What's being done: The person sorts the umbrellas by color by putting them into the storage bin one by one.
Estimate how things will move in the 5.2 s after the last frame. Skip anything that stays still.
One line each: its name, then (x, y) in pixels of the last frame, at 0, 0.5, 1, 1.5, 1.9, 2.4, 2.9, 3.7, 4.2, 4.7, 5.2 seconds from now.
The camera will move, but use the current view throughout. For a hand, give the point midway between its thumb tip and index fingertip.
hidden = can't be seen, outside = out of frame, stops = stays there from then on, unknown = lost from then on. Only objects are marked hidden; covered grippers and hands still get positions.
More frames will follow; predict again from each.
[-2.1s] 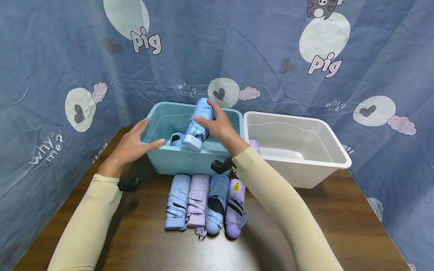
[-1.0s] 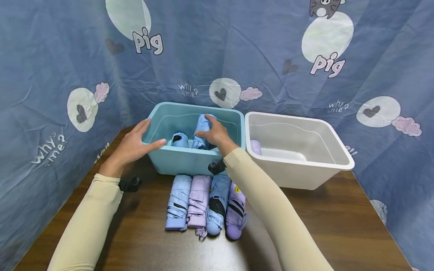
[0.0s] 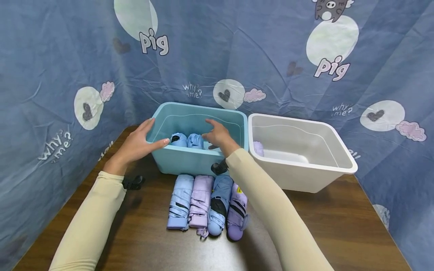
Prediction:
purple umbrella with rounded handle and yellow tag: (237, 211) (237, 211) (237, 211) (237, 211) (237, 211) (237, 211) (237, 211) (239, 209) (238, 209) (242, 211) (251, 211)
right hand: (197, 127) (200, 122) (211, 131) (220, 158) (226, 176) (235, 186) (237, 191) (229, 190) (228, 192) (230, 194) (239, 195)

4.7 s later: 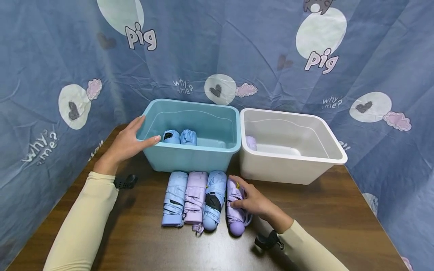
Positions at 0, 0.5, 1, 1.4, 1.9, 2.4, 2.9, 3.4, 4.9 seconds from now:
purple umbrella with rounded handle and yellow tag: (235, 205) (244, 206) (254, 203) (262, 200) (281, 163) (282, 126) (278, 129) (278, 136) (277, 150)
right hand: (223, 190) (232, 190) (242, 187) (251, 182) (272, 145) (276, 111) (272, 116) (271, 124) (270, 134)

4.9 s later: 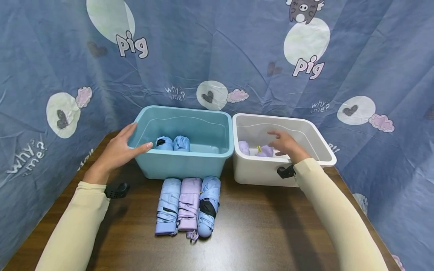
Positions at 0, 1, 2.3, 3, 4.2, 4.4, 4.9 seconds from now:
right hand: (262, 138) (253, 132) (213, 181) (207, 188) (198, 192) (199, 192) (203, 194)

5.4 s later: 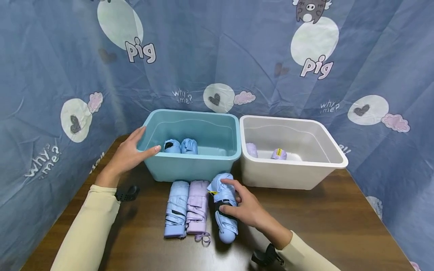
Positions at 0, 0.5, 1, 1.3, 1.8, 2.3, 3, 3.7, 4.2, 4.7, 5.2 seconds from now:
blue umbrella with rounded handle and black patch: (224, 207) (228, 201) (225, 181) (221, 148) (212, 126) (211, 129) (212, 138) (206, 146) stops
right hand: (214, 193) (215, 185) (213, 164) (213, 133) (206, 113) (204, 118) (202, 131) (202, 137) (201, 129) (197, 132) (199, 165)

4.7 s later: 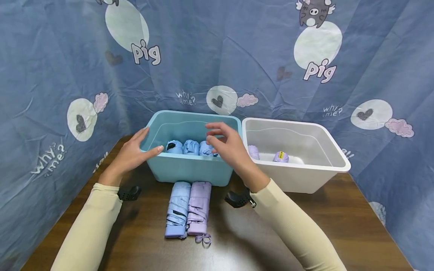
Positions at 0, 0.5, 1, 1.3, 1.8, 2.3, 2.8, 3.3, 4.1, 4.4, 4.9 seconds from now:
flat lilac folded umbrella: (199, 208) (199, 208) (199, 208) (199, 208) (199, 208) (198, 208) (198, 207) (198, 208) (220, 209) (230, 208) (246, 205)
right hand: (200, 132) (201, 165) (206, 187) (204, 191) (196, 191) (193, 194) (192, 193) (189, 195) (210, 197) (221, 195) (235, 191)

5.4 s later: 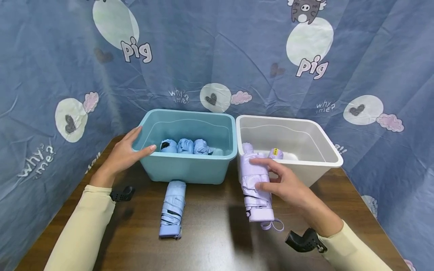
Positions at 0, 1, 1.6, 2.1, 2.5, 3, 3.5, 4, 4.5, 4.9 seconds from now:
flat lilac folded umbrella: (256, 187) (280, 143) (279, 135) (276, 139) (276, 141) (273, 144) (260, 151) stops
right hand: (246, 173) (275, 130) (279, 124) (273, 128) (271, 132) (267, 139) (267, 139) (268, 135) (269, 131) (258, 133)

